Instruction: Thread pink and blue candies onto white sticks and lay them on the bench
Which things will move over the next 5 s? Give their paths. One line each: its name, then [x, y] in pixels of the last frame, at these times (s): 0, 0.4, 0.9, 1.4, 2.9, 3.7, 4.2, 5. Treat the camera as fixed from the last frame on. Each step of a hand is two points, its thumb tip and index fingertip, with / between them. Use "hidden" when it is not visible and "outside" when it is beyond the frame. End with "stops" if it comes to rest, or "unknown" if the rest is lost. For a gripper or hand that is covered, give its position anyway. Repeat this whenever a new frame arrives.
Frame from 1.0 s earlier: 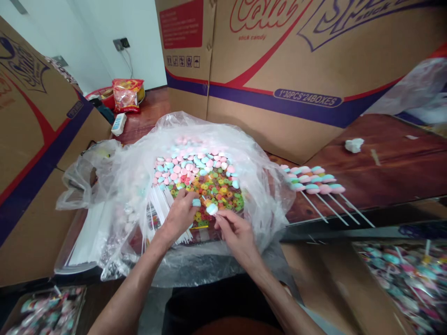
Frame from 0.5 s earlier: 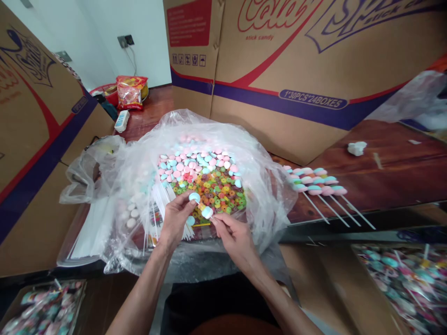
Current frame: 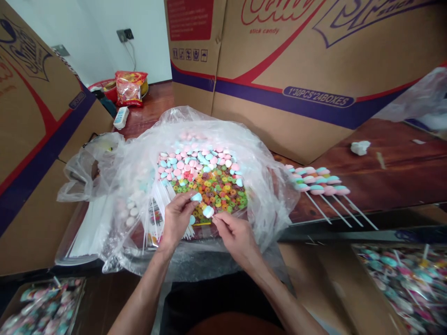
white stick with candies: [209, 212] [209, 211] [208, 206] [221, 210] [222, 216] [214, 220] [214, 220] [210, 220]
blue candy: [197, 197] [201, 199] [203, 198] [214, 200] [214, 206] [205, 211] [205, 211] [201, 211]
left hand: [198, 202]/[197, 193] [199, 203]/[202, 195] [199, 201]/[202, 195] [199, 214]/[204, 209] [202, 212]/[207, 209] [199, 206]/[198, 200] stops
right hand: [215, 218]/[213, 227] [213, 216]/[212, 227] [212, 210]/[211, 221] [228, 219]/[224, 223] [229, 226]/[225, 230] [223, 229]/[220, 239] [223, 229]/[219, 237] [218, 228]/[215, 236]

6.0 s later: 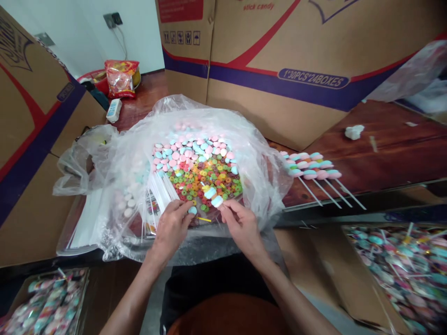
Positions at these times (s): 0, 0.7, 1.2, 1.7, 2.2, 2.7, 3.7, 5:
white stick with candies: [217, 201] [218, 199] [218, 199] [219, 198] [212, 201] [211, 204] [205, 205] [338, 166]
blue candy: [210, 193] [210, 191] [210, 191] [212, 189] [204, 193] [204, 195] [199, 197] [333, 156]
pink candy: hidden hidden hidden [196, 170] [194, 181] [196, 184] [195, 188] [328, 146]
left hand: [190, 212]/[196, 205] [184, 164]/[186, 158] [190, 156]/[186, 153] [196, 173]/[196, 167] [196, 184]/[195, 176] [195, 187]/[197, 180] [196, 188]/[197, 182] [190, 185]/[186, 180]
right hand: [221, 206]/[221, 216] [222, 206]/[219, 214] [221, 206]/[218, 213] [221, 204]/[219, 213] [216, 207]/[214, 215] [215, 208]/[215, 217] [209, 208]/[208, 218] [346, 178]/[335, 177]

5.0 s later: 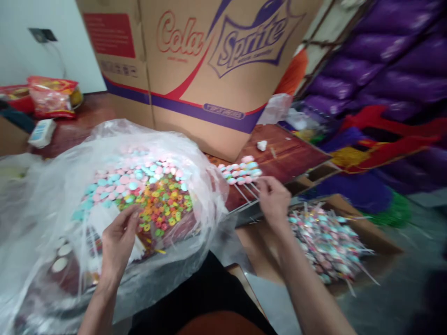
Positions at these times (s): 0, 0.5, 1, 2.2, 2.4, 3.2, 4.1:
white stick: hidden hidden hidden [163, 201] [162, 201] [150, 228] [154, 233]
pink and blue candy: hidden hidden hidden [151, 216] [151, 218] [130, 212] [147, 221]
left hand: [140, 210]/[139, 205] [114, 216]/[118, 210] [108, 205]/[114, 197] [152, 218]/[154, 211] [153, 220]/[154, 213] [131, 215]/[132, 207] [143, 224]/[149, 215]
right hand: [262, 181]/[257, 182] [219, 193]/[215, 192] [135, 236]/[130, 233] [152, 214]/[156, 215] [151, 216]/[155, 215] [158, 235]/[150, 235] [148, 232]/[145, 240]

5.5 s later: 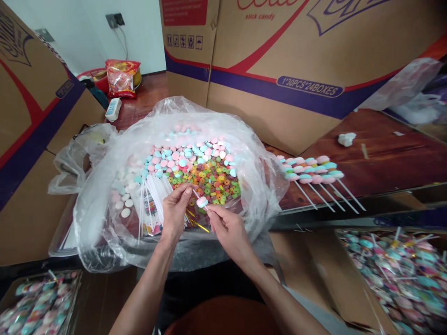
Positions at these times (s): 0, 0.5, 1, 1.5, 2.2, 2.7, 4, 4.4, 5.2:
white stick: [205, 207] [204, 205] [203, 207] [205, 210] [211, 201] [210, 202] [203, 210] [203, 209] [215, 203]
pink and blue candy: [202, 202] [200, 199] [200, 203] [201, 205] [209, 198] [208, 199] [200, 205] [200, 206] [213, 197]
pink and blue candy: hidden hidden hidden hidden hidden hidden [185, 187] [189, 189] [208, 189]
red gummy ring: [191, 187] [191, 188] [191, 193] [197, 200] [205, 193] [204, 194] [196, 201] [196, 201] [211, 194]
left hand: [191, 189]/[192, 186] [188, 188]/[188, 184] [189, 189]/[190, 187] [198, 196]/[193, 189] [182, 166]/[186, 160] [175, 158]/[177, 153] [185, 189]/[184, 182] [188, 191]/[189, 186] [195, 190]/[198, 182]
right hand: [209, 211]/[201, 212] [208, 208]/[198, 208] [207, 211]/[198, 210] [208, 211]/[205, 220] [212, 202]/[212, 213] [212, 203]/[212, 213] [203, 210]/[204, 220] [204, 210]/[206, 221] [216, 203]/[216, 215]

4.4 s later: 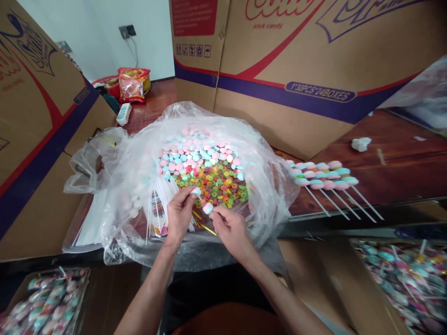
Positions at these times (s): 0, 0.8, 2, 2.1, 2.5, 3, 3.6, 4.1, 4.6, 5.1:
white stick: [211, 212] [223, 206] [218, 210] stops
pink and blue candy: [207, 208] [220, 200] [214, 205] [214, 206] [212, 207] [213, 207] stops
pink and blue candy: [196, 192] [216, 192] [207, 196] [207, 197] [204, 198] [205, 198] [207, 197] stops
red gummy ring: [204, 204] [218, 197] [211, 201] [210, 202] [208, 203] [209, 203] [211, 202] stops
left hand: [196, 194]/[197, 188] [203, 192]/[206, 185] [200, 190]/[200, 185] [197, 190]/[197, 185] [198, 189]/[197, 185] [198, 191]/[196, 187] [193, 189]/[190, 188] [101, 168]/[100, 167] unknown
right hand: [211, 213]/[213, 224] [224, 206]/[224, 219] [219, 211]/[218, 220] [218, 211]/[217, 220] [217, 212]/[217, 223] [217, 212]/[216, 221] [218, 212]/[222, 224] [215, 212]/[218, 221] [217, 212]/[218, 223] [219, 211]/[220, 223]

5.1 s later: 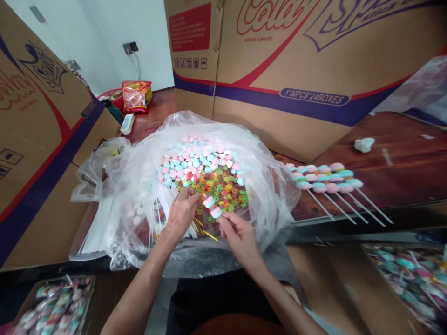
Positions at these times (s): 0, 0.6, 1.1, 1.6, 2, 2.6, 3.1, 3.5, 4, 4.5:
white stick: [219, 218] [214, 219] [209, 219] [216, 218] [219, 214] [218, 215] [217, 215] [216, 216] [213, 216] [212, 217]
pink and blue candy: [216, 212] [210, 214] [205, 213] [213, 213] [216, 210] [214, 210] [213, 210] [213, 211] [210, 212] [209, 212]
pink and blue candy: [209, 202] [203, 204] [197, 204] [210, 208] [210, 202] [208, 202] [207, 202] [206, 202] [203, 203] [202, 205]
red gummy ring: [212, 207] [206, 210] [201, 209] [208, 207] [213, 206] [212, 206] [211, 207] [210, 207] [207, 208] [206, 208]
red gummy ring: hidden [192, 197] [192, 199] [205, 203] [206, 198] [204, 198] [203, 198] [203, 198] [199, 200] [198, 200]
left hand: [196, 200]/[203, 200] [195, 196]/[193, 197] [193, 198]/[189, 195] [205, 199]/[199, 199] [179, 177]/[184, 173] [170, 172]/[172, 174] [172, 179]/[178, 173] [177, 180]/[180, 174] [192, 194]/[191, 188] [190, 194]/[189, 188]
right hand: [219, 217]/[221, 230] [214, 220]/[214, 229] [214, 221]/[207, 221] [217, 217]/[216, 226] [220, 215]/[219, 223] [218, 215]/[217, 222] [219, 214]/[217, 222] [218, 214]/[216, 222] [215, 216]/[214, 225] [214, 216]/[214, 227]

